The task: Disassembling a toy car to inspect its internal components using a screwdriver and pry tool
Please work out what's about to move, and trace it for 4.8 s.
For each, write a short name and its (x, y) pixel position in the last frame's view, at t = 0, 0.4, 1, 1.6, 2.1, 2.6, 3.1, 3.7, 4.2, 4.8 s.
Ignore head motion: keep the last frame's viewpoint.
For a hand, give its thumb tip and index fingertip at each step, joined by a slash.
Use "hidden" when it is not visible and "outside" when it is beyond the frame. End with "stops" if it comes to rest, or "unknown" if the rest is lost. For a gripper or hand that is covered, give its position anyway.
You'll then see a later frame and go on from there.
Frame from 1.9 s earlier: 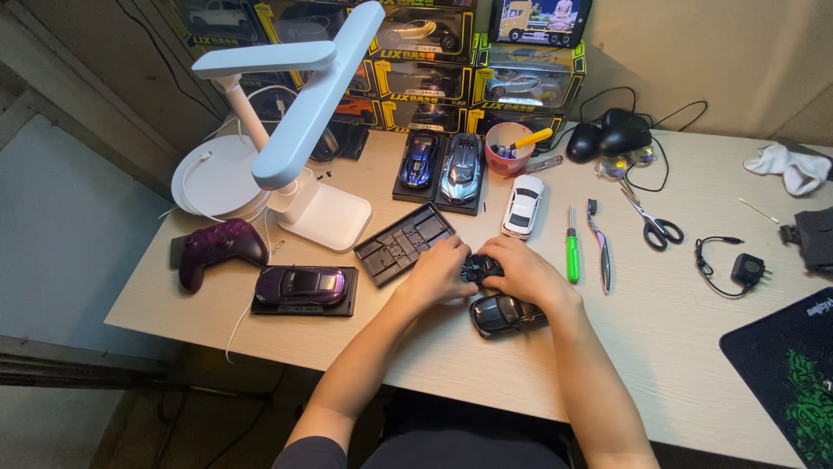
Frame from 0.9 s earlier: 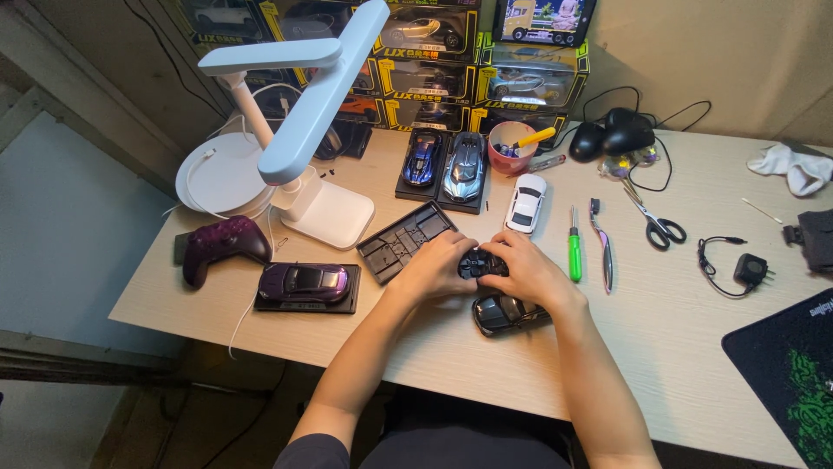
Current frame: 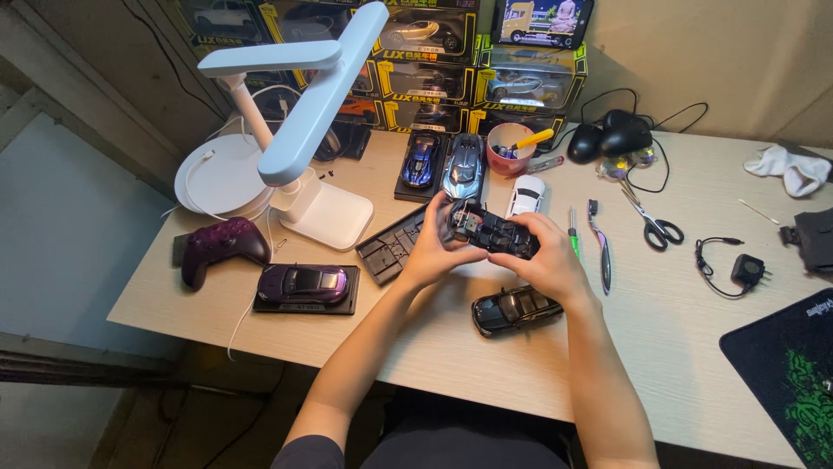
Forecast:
toy car chassis with wheels and wiring: (491, 231) (488, 242) (493, 253) (490, 249) (478, 243) stops
black plastic car interior piece: (504, 236) (501, 246) (504, 260) (500, 254) (487, 248) (482, 243) (484, 245) (489, 246) stops
left hand: (486, 259)/(443, 198) (502, 261)/(503, 240) (500, 282)/(500, 233) (499, 272)/(495, 227) (494, 275)/(491, 225) (494, 268)/(495, 248) (494, 272)/(496, 251) (498, 271)/(491, 223) (495, 271)/(497, 244) (482, 253)/(487, 229)
right hand: (493, 257)/(508, 219) (490, 269)/(501, 233) (501, 284)/(513, 249) (504, 274)/(504, 225) (497, 275)/(495, 225) (496, 265)/(482, 217) (498, 267)/(487, 230) (494, 270)/(498, 221) (493, 274)/(493, 227) (507, 267)/(512, 225)

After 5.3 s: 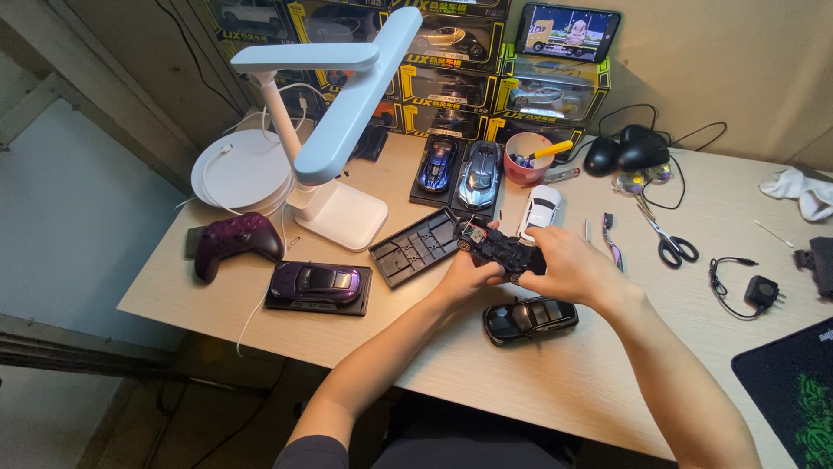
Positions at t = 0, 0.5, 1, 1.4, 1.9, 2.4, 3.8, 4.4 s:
black plastic car interior piece: (510, 254) (508, 246) (589, 255) (617, 284) (636, 341) (635, 338) (658, 339) (656, 336)
left hand: (501, 265)/(508, 233) (502, 266)/(507, 244) (505, 260)/(498, 225) (499, 258)/(499, 231) (497, 249)/(500, 228) (494, 252)/(494, 226) (511, 254)/(520, 233) (506, 241)/(516, 231)
right hand: (522, 275)/(528, 234) (522, 265)/(527, 225) (597, 283)/(610, 242) (620, 310)/(641, 280) (632, 369)/(668, 344) (633, 366)/(672, 343) (652, 362)/(693, 348) (650, 354)/(692, 343)

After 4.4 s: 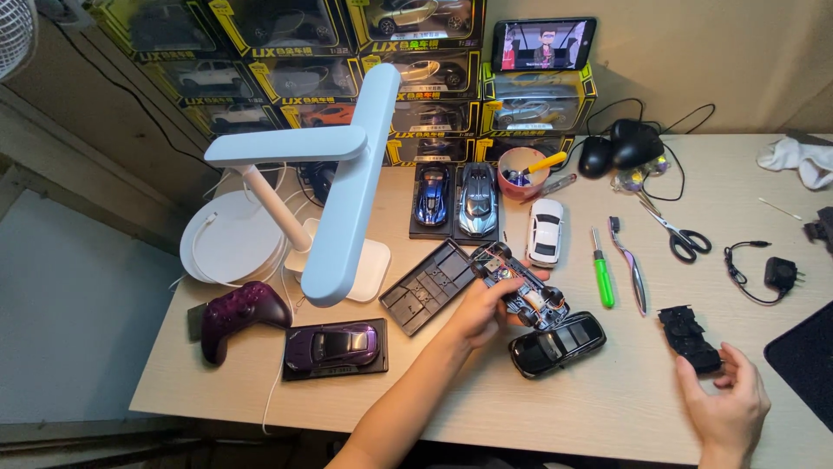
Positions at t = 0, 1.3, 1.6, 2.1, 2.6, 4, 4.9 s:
black plastic car interior piece: (689, 340) (683, 347) (673, 345) (680, 338) (688, 341) (672, 341) (675, 344)
left hand: (525, 281)/(532, 265) (517, 278)/(532, 266) (518, 284)/(535, 274) (508, 282)/(535, 270) (503, 280)/(525, 257) (513, 285)/(527, 261) (511, 281)/(525, 260)
right hand: (685, 360)/(728, 344) (678, 367)/(720, 352) (666, 367)/(704, 353) (676, 361)/(711, 346) (680, 363)/(719, 345) (669, 367)/(705, 345) (666, 367)/(706, 344)

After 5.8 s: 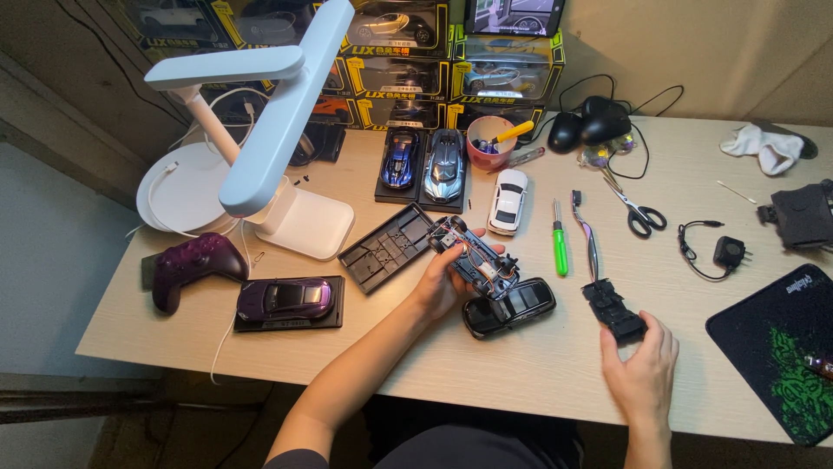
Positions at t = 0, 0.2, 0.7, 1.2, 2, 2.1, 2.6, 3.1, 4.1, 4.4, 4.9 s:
toy car chassis with wheels and wiring: (474, 257) (473, 257) (474, 263) (474, 263) (479, 254) (480, 252) (473, 242) (488, 239) (479, 233) (484, 237) (453, 231)
black plastic car interior piece: (614, 311) (614, 312) (608, 313) (611, 314) (635, 312) stops
left hand: (463, 245)/(484, 233) (464, 245)/(483, 233) (476, 255)/(493, 256) (477, 254)/(497, 257) (463, 240)/(494, 238) (459, 240)/(491, 234) (439, 234)/(477, 230) (428, 225)/(459, 216) (428, 223)/(457, 222) (436, 222)/(461, 224) (443, 231)/(443, 221)
right hand: (605, 334)/(644, 314) (605, 333)/(646, 314) (606, 334)/(647, 314) (604, 335)/(646, 314) (600, 323)/(621, 306) (558, 319)/(576, 281) (485, 274)/(494, 224) (509, 265)/(522, 214) (495, 274)/(553, 197) (496, 271)/(530, 207) (556, 233)/(569, 211)

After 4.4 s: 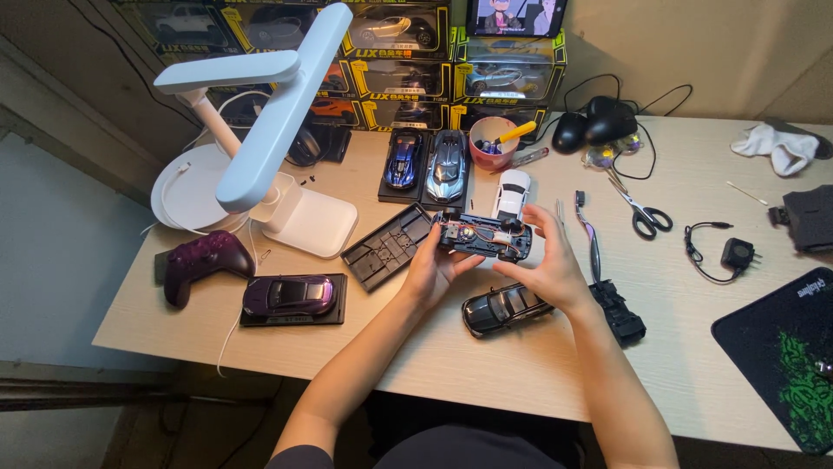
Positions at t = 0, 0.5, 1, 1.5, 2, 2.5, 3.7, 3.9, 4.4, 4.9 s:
toy car chassis with wheels and wiring: (484, 237) (455, 231) (449, 243) (460, 252) (457, 247) (455, 249) (453, 249) (455, 251) (458, 253) (464, 262)
purple and gray toothbrush: (591, 234) (591, 234) (592, 234) (615, 191) (554, 222) (509, 251) (504, 263) (507, 258) (504, 262) (527, 250)
left hand: (437, 222)/(462, 224) (444, 231)/(445, 221) (438, 227)/(455, 228) (453, 232)/(463, 227) (438, 222)/(465, 223) (426, 226)/(461, 225) (429, 226)/(460, 223) (430, 230)/(461, 227) (439, 230)/(467, 230) (466, 245)/(461, 259)
right hand: (495, 271)/(529, 207) (557, 233)/(571, 211) (589, 240)/(600, 239) (621, 212)/(619, 207) (556, 240)/(547, 203) (520, 263)/(496, 241) (519, 279)/(495, 258) (518, 274)/(498, 253) (518, 277)/(496, 256) (536, 260)/(519, 229)

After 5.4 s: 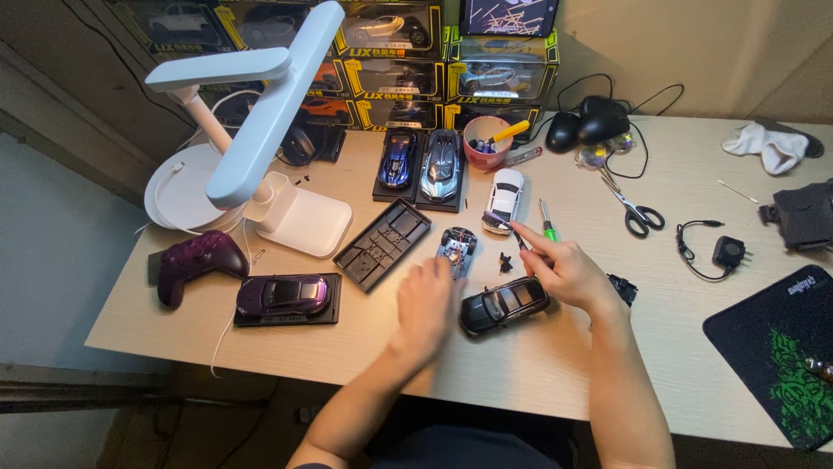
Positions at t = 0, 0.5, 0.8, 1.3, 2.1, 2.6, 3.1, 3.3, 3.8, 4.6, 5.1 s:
toy car chassis with wheels and wiring: (452, 261) (452, 261) (452, 261) (452, 261) (452, 261) (452, 261) (455, 259) (454, 258) (448, 246) stops
purple and gray toothbrush: (521, 241) (512, 242) (513, 240) (510, 240) (515, 237) (515, 236) (519, 235) (520, 233) (519, 232) (505, 244) (494, 258)
left hand: (465, 283)/(442, 262) (679, 449)/(668, 449) (674, 442)/(665, 443) (686, 444)/(693, 439) (612, 416)/(580, 401) (476, 295)/(420, 251) (463, 290)/(431, 241) (463, 288)/(431, 247) (458, 272)/(443, 244) (424, 226)/(456, 230) (423, 227)/(454, 232)
right hand: (528, 257)/(511, 224) (516, 258)/(500, 226) (518, 257)/(503, 224) (514, 257)/(499, 224) (519, 253)/(506, 221) (520, 252)/(508, 221) (522, 251)/(510, 219) (524, 250)/(511, 218) (524, 248)/(511, 216) (508, 256)/(493, 228) (498, 269)/(478, 251)

